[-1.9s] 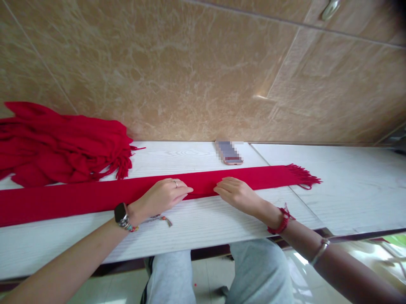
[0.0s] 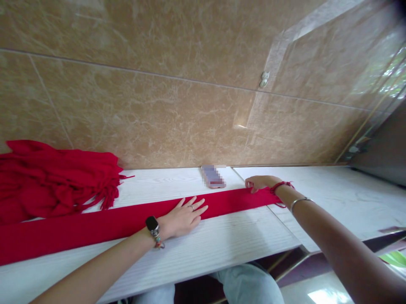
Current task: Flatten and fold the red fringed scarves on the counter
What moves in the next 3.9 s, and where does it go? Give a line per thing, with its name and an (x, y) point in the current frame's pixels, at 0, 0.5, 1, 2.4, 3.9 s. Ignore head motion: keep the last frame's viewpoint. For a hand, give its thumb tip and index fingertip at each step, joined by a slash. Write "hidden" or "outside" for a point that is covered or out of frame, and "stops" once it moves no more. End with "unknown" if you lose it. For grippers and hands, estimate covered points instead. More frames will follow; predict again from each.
long red fringed scarf: (121, 223) (123, 221) (125, 217) (109, 220) (134, 210)
left hand: (201, 218)/(209, 208) (212, 221)/(221, 211) (220, 211)/(226, 203) (174, 204)/(180, 195) unknown
right hand: (255, 191)/(249, 188) (257, 192)/(252, 189) (269, 176)/(264, 175) (214, 189)/(214, 196) (173, 198)/(166, 188)

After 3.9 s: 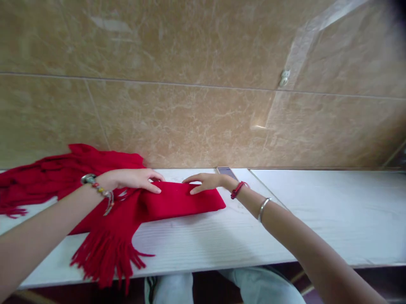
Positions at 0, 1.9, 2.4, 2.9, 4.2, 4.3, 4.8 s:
long red fringed scarf: (159, 203) (186, 203) (191, 207) (213, 205) (183, 213) (183, 212) (186, 214)
right hand: (191, 194)/(184, 186) (291, 202)/(283, 201) (284, 194)/(282, 193) (280, 196)/(273, 188) (202, 213)/(195, 202) stops

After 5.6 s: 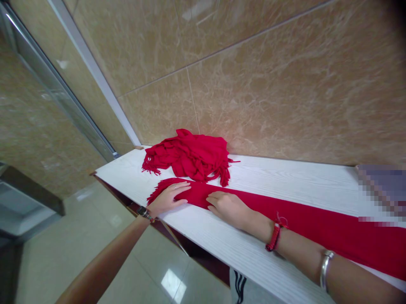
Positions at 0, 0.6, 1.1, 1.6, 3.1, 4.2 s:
long red fringed scarf: (285, 215) (290, 217) (291, 217) (291, 218) (298, 217) (275, 211)
left hand: (187, 200)/(192, 188) (185, 198)/(190, 195) (180, 193)/(187, 191) (177, 197)/(183, 196) (211, 202)/(210, 186) (258, 218)/(258, 196)
right hand: (209, 205)/(206, 203) (216, 204)/(215, 209) (219, 202)/(216, 206) (215, 210)/(213, 211) (222, 212)/(222, 192) (286, 234)/(273, 210)

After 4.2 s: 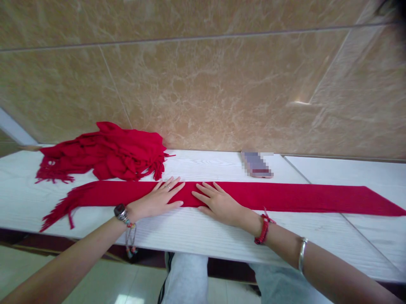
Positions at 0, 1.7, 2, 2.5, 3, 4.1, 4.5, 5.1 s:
long red fringed scarf: (193, 194) (199, 193) (198, 193) (198, 193) (194, 193) (189, 194) (217, 192) (231, 191)
left hand: (182, 204)/(185, 186) (190, 200)/(191, 203) (190, 199)/(191, 204) (192, 208)/(198, 189) (175, 207)/(189, 197) (159, 201)/(167, 186) (211, 196)/(218, 184) (235, 200)/(239, 188)
right hand: (198, 209)/(192, 194) (206, 200)/(205, 206) (206, 199)/(204, 204) (205, 208)/(198, 199) (206, 218)/(196, 202) (208, 201)/(208, 179) (247, 197)/(242, 182) (339, 197)/(322, 190)

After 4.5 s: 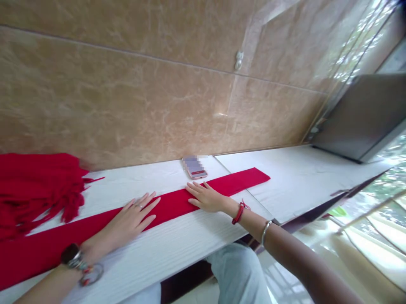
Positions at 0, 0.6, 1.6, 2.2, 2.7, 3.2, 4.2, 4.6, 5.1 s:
long red fringed scarf: (162, 209) (177, 202) (180, 198) (179, 199) (178, 198) stops
left hand: (155, 215)/(162, 199) (179, 210)/(183, 197) (216, 196)/(222, 192) (214, 195)/(222, 195) (216, 202)/(221, 201) (217, 202)/(220, 202) (220, 206)/(228, 197) stops
right hand: (190, 203)/(185, 190) (247, 180)/(239, 178) (239, 187)/(233, 186) (242, 188)/(235, 186) (245, 192)/(236, 190) (245, 191)/(239, 190) (266, 188)/(259, 180) (235, 181)/(232, 172) unknown

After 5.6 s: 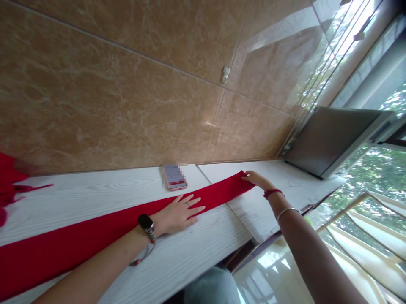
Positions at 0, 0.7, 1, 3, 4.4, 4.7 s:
long red fringed scarf: (145, 210) (130, 217) (112, 227) (137, 204) (142, 210) (134, 210)
left hand: (199, 219)/(206, 208) (193, 211)/(199, 202) (180, 209)/(187, 204) (190, 209)/(194, 199) (204, 237)/(204, 226) unknown
right hand: (238, 173)/(240, 173) (224, 157)/(224, 154) (185, 243)/(184, 231) (201, 181)/(198, 175) (210, 184)/(206, 178) (212, 180)/(211, 175)

